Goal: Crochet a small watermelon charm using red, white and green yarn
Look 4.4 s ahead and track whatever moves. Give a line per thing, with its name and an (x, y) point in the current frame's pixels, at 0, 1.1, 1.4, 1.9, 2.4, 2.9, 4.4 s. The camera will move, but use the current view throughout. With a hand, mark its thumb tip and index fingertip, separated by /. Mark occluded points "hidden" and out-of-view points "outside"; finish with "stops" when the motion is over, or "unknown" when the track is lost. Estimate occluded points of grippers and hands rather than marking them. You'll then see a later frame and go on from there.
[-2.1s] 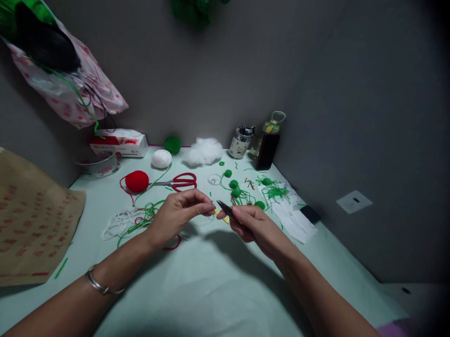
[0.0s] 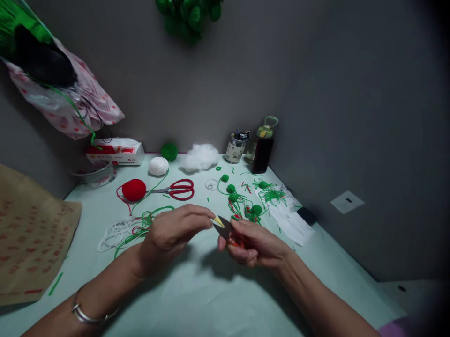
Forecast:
small dark-jawed pliers: (226, 229) (237, 204) (223, 215) (220, 219) (221, 221) (220, 223) (222, 227)
tiny metal ring: (212, 220) (216, 216) (209, 211) (210, 212) (211, 215) stops
left hand: (202, 225)/(213, 230) (217, 215)/(213, 217) (210, 208)/(207, 217) (210, 214)/(208, 219) (209, 217)/(209, 223) (208, 216)/(209, 224) (205, 217)/(207, 224)
right hand: (230, 218)/(220, 249) (239, 208)/(225, 211) (229, 217)/(216, 220) (223, 218)/(212, 233) (223, 221)/(213, 235) (223, 220)/(212, 235) (225, 221)/(215, 242)

